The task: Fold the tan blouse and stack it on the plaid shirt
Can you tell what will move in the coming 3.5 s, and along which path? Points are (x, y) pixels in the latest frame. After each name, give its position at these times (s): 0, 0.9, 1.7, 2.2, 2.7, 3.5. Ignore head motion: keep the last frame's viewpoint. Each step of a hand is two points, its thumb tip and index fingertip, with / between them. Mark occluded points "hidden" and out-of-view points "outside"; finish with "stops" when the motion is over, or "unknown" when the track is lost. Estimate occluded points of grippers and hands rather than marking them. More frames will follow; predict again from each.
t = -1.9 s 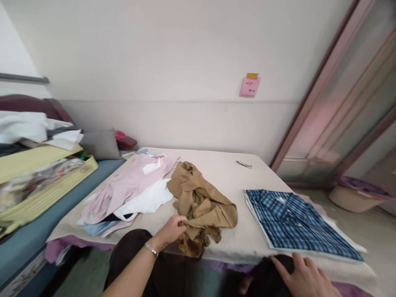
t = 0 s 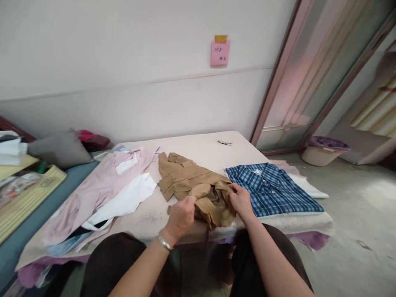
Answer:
tan blouse: (198, 188) (126, 283) (132, 249) (174, 166) (180, 147) (195, 187)
left hand: (191, 205)/(195, 205) outside unknown

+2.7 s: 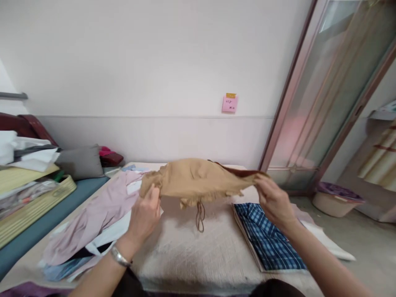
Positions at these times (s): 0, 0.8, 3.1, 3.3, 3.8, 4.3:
tan blouse: (199, 177) (206, 220) (210, 226) (208, 220) stops
left hand: (157, 197)/(160, 189) (170, 243)/(164, 249) (162, 182)/(161, 178) (153, 188)/(146, 190) (141, 200)/(138, 201) (152, 192)/(149, 190)

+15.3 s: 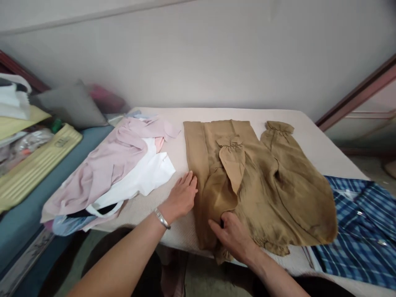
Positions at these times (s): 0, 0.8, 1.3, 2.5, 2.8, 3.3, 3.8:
tan blouse: (251, 188) (245, 185) (244, 188) (237, 190) (232, 182) (233, 175) (240, 173)
left hand: (195, 188)/(196, 178) (193, 184)/(194, 175) (198, 188)/(198, 176) (227, 232)/(213, 216) (209, 222)/(208, 214) (213, 216)/(205, 196) unknown
right hand: (211, 219)/(219, 230) (208, 217)/(208, 215) (213, 233)/(223, 243) (281, 132)/(283, 135) (211, 130)/(210, 130) (198, 134)/(199, 135) (195, 135)/(196, 137)

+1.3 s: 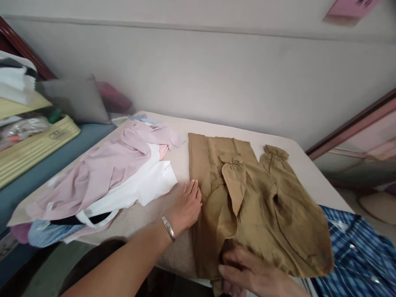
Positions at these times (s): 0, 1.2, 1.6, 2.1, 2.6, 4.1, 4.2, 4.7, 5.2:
tan blouse: (251, 210) (242, 211) (237, 201) (238, 194) (242, 193) (236, 192) (235, 193) (237, 201) (242, 205)
left hand: (200, 203)/(201, 190) (232, 258)/(216, 237) (210, 242)/(209, 233) (216, 237)/(207, 213) unknown
right hand: (219, 257)/(227, 271) (287, 159)/(290, 162) (218, 145)/(217, 146) (203, 147)/(204, 148) (200, 148)/(200, 149) (199, 152)/(200, 151) (200, 152)/(200, 152) (200, 181)/(204, 169) (194, 233)/(198, 206)

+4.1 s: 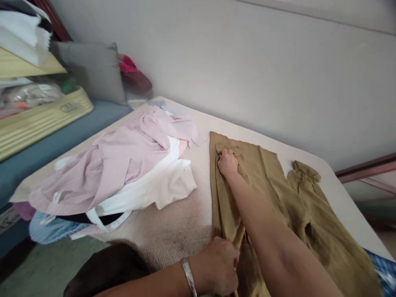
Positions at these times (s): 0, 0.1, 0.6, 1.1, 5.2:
tan blouse: (269, 214) (270, 216) (279, 232) (283, 237) (251, 213)
left hand: (231, 279)/(236, 279) (229, 280)/(236, 279) (211, 203)/(213, 209) (215, 213)/(221, 213) (333, 191)/(329, 191)
right hand: (223, 155)/(223, 154) (224, 156)/(223, 156) (226, 192)/(230, 178) (214, 254)/(223, 223) unknown

